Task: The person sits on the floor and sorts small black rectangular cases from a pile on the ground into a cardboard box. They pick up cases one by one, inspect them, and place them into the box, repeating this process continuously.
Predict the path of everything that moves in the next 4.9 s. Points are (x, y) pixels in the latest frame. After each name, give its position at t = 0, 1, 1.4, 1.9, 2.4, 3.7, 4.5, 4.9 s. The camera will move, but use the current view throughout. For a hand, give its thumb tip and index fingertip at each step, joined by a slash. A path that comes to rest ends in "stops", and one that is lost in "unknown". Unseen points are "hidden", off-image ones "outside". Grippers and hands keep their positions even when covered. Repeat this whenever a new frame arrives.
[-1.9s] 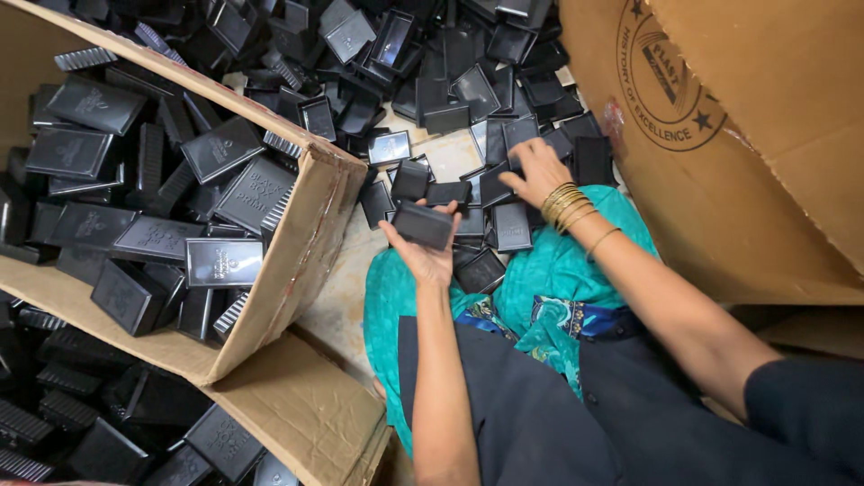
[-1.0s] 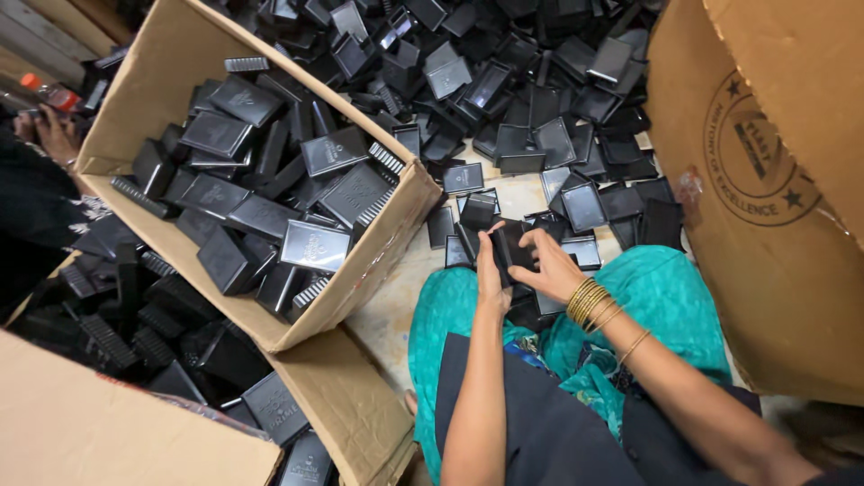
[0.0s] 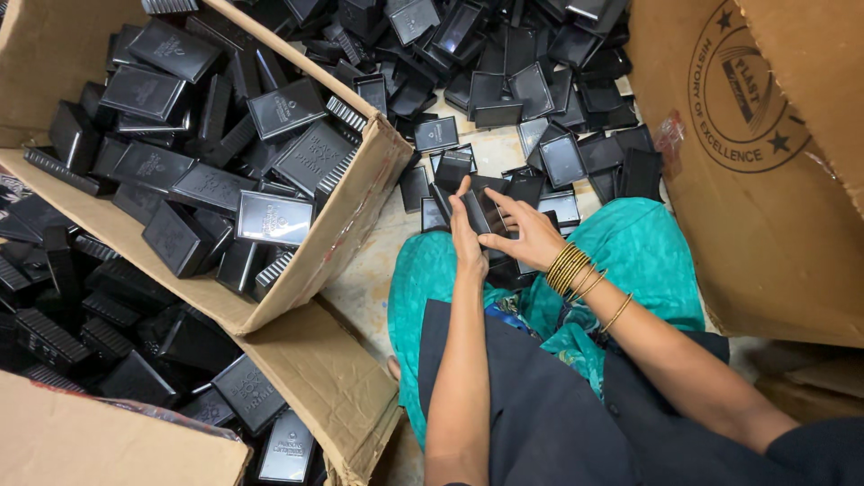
black plastic case half: (479, 211) (491, 253) (504, 230) (154, 71) (242, 127) stops
black plastic case half: (489, 209) (494, 254) (506, 231) (154, 71) (242, 127) stops
black plastic case half: hidden hidden hidden (524, 252) (532, 252) (472, 219) (495, 216) (490, 220)
black plastic case half: hidden hidden hidden hidden (532, 200) (525, 196) (497, 212) (507, 198)
left hand: (450, 198)/(467, 177) (429, 210)/(468, 230) (453, 193)/(480, 213) (389, 237)/(426, 210) (436, 206)/(458, 202) (462, 195)/(454, 182) (511, 229)/(513, 217) (469, 197)/(491, 185)
right hand: (483, 244)/(489, 189) (502, 271)/(495, 244) (509, 246)/(513, 226) (448, 194)/(431, 162) (531, 259)/(527, 219) (543, 212)/(540, 199) (500, 234)/(515, 213) (508, 220)/(522, 208)

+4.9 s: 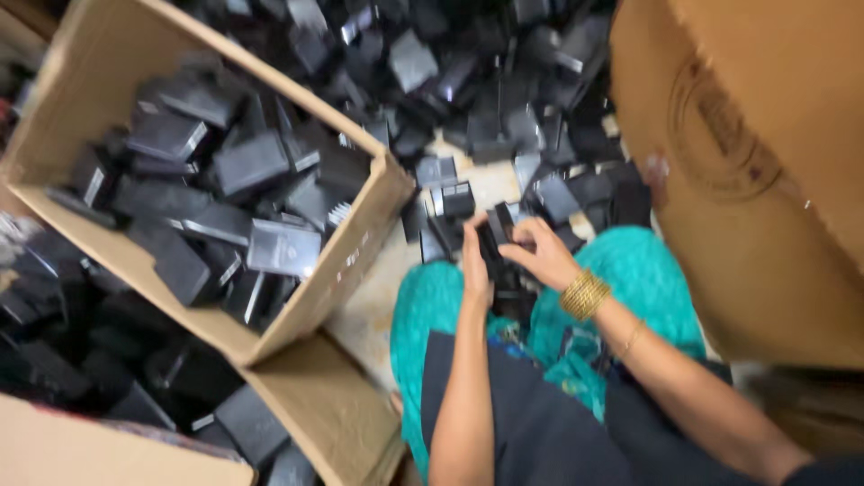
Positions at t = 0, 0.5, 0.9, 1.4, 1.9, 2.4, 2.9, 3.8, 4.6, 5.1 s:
black plastic case half: (487, 250) (483, 246) (485, 270) (652, 44) hidden hidden hidden hidden hidden hidden
black plastic case half: (504, 229) (493, 246) (483, 271) (617, 55) hidden hidden hidden hidden hidden hidden
black plastic case half: hidden hidden hidden hidden (499, 266) (495, 256) (475, 247) (479, 245) (492, 262) outside
black plastic case half: hidden hidden hidden hidden hidden hidden (553, 197) (493, 238) (488, 266) (671, 10)
left hand: (466, 229)/(487, 217) (457, 232)/(476, 212) (444, 239)/(466, 244) (399, 255)/(423, 231) (410, 249)/(431, 239) (463, 233)/(460, 229) (446, 230)/(464, 220) (455, 229)/(477, 213) (448, 244)/(454, 241) (407, 248)/(437, 235)
right hand: (504, 250)/(518, 238) (487, 275)/(493, 225) (492, 288)/(496, 264) (598, 144)/(619, 133) (529, 231)/(528, 209) (506, 251)/(506, 227) (549, 213)/(557, 199) (495, 261)/(505, 223) (499, 295)/(501, 271) (662, 99)/(662, 96)

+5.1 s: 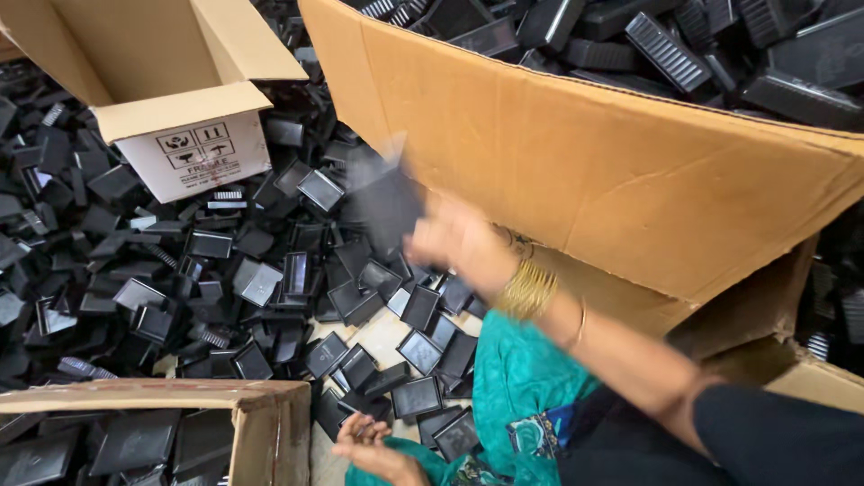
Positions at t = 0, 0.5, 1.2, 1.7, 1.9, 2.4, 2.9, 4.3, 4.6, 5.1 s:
black plastic case half: hidden (410, 400) (411, 394) (392, 407) (396, 400) (395, 401) (401, 399) (134, 473) outside outside
black plastic case half: hidden hidden (454, 294) (450, 297) (447, 304) (400, 389) (405, 392) (133, 473) outside outside
black plastic case half: hidden (455, 436) (455, 436) (455, 436) (455, 436) (455, 436) (455, 436) (455, 436) (454, 438) (428, 409)
left hand: (334, 451)/(359, 415) (346, 438)/(368, 416) (391, 391)/(366, 395) (372, 398)/(368, 382) (364, 404)/(371, 377) (371, 398)/(376, 372) (370, 402)/(371, 375) (321, 484)/(343, 430) (326, 479)/(347, 434) (404, 387)/(393, 375)
right hand: (418, 249)/(421, 242) (433, 355)/(424, 345) (422, 401)/(417, 385) (464, 310)/(445, 292) (460, 312)/(440, 294) (400, 403)/(389, 356) (402, 415)/(386, 367) (281, 428)/(251, 407) (448, 446)/(421, 426) (437, 424)/(405, 384)

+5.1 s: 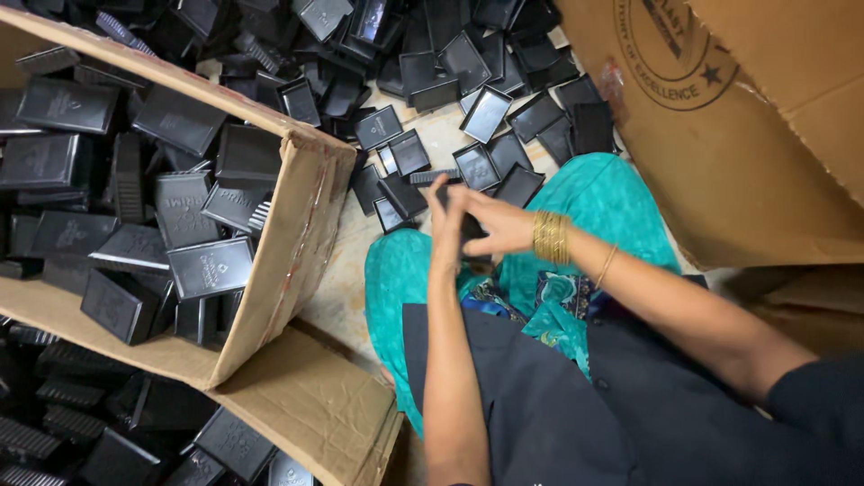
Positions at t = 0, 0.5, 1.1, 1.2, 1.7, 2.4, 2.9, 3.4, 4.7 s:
black plastic case half: (467, 224) (443, 196) (459, 190) (458, 191) (468, 181) (472, 177) (474, 173) (463, 181) (39, 277)
black plastic case half: hidden (509, 155) (482, 168) (484, 168) (471, 176) (474, 172) (477, 168) (464, 179) (38, 277)
left hand: (452, 194)/(443, 177) (421, 171)/(435, 171) (455, 171)/(459, 160) (449, 169)/(459, 160) (442, 165)/(455, 155) (443, 163)/(450, 150) (444, 160)/(451, 148) (438, 169)/(442, 150) (96, 296)/(117, 225)
right hand: (470, 240)/(453, 191) (512, 165)/(513, 154) (491, 185)/(483, 167) (494, 183)/(488, 165) (472, 197)/(473, 154) (478, 192)/(478, 152) (480, 185)/(482, 150) (470, 211)/(452, 156) (501, 206)/(495, 196)

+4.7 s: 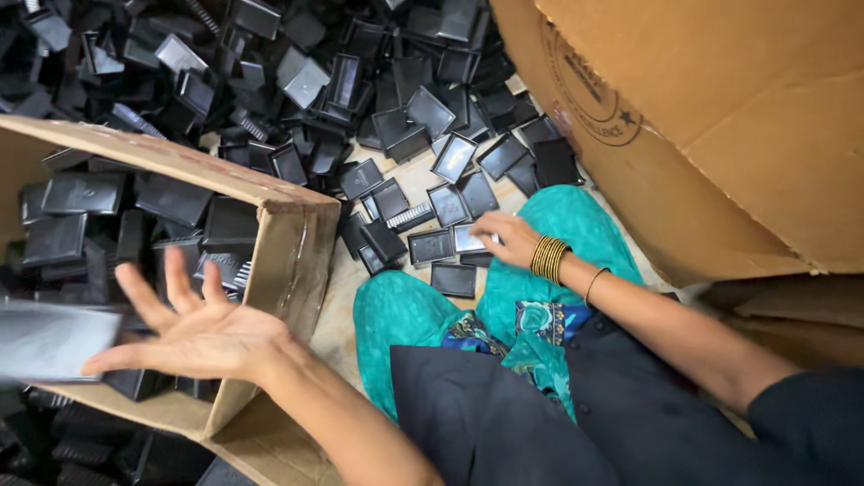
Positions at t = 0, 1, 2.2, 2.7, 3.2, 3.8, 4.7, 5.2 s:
black plastic case half: hidden (446, 223) (519, 255) (514, 259) (487, 228) (470, 233) (469, 265) (110, 303)
black plastic case half: hidden hidden (565, 217) (557, 204) (494, 225) (478, 227) (471, 263) (110, 303)
left hand: (101, 353)/(123, 289) (459, 226)/(428, 222) (538, 268)/(501, 235) (532, 263)/(502, 234) (471, 219)/(476, 194) (438, 229)/(453, 202) (420, 236)/(435, 243) (174, 355)/(175, 301)
right hand: (481, 240)/(474, 231) (459, 215)/(456, 220) (553, 192)/(561, 177) (550, 228)/(563, 182) (498, 237)/(495, 191) (473, 262)/(473, 201) (484, 277)/(478, 254) (492, 236)/(483, 226)

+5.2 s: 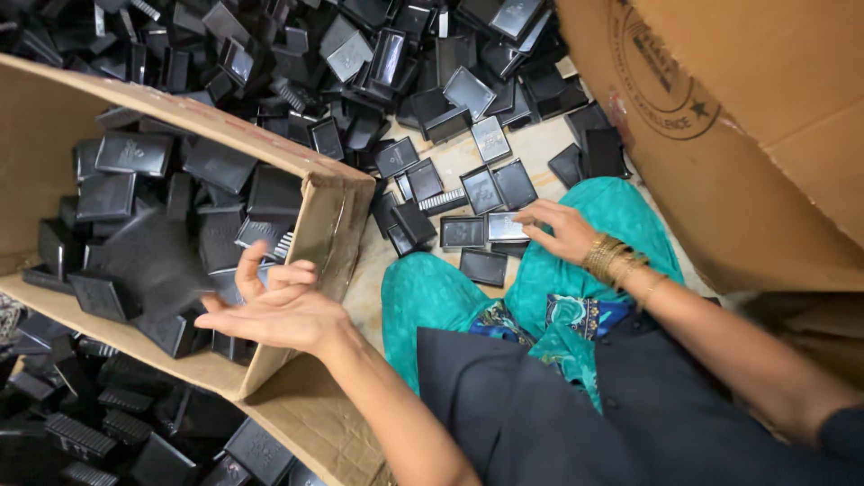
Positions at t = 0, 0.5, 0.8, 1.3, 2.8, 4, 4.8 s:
black plastic case half: (155, 263) (113, 316) stops
black plastic case half: (155, 263) (113, 316) stops
black plastic case half: hidden hidden (439, 212) (457, 248) (471, 238) (223, 206) (212, 222)
black plastic case half: hidden hidden (522, 159) (514, 188) (482, 237) (223, 206) (212, 222)
left hand: (216, 320)/(218, 267) (453, 207)/(445, 190) (431, 194)/(425, 197) (416, 240)/(450, 219) (441, 226)/(456, 202) (413, 241)/(410, 226) (494, 234)/(475, 213)
right hand: (529, 227)/(520, 216) (511, 188)/(526, 163) (527, 156)/(536, 143) (517, 207)/(515, 178) (472, 258)/(474, 205) (344, 270)/(314, 214) (522, 179)/(531, 162)

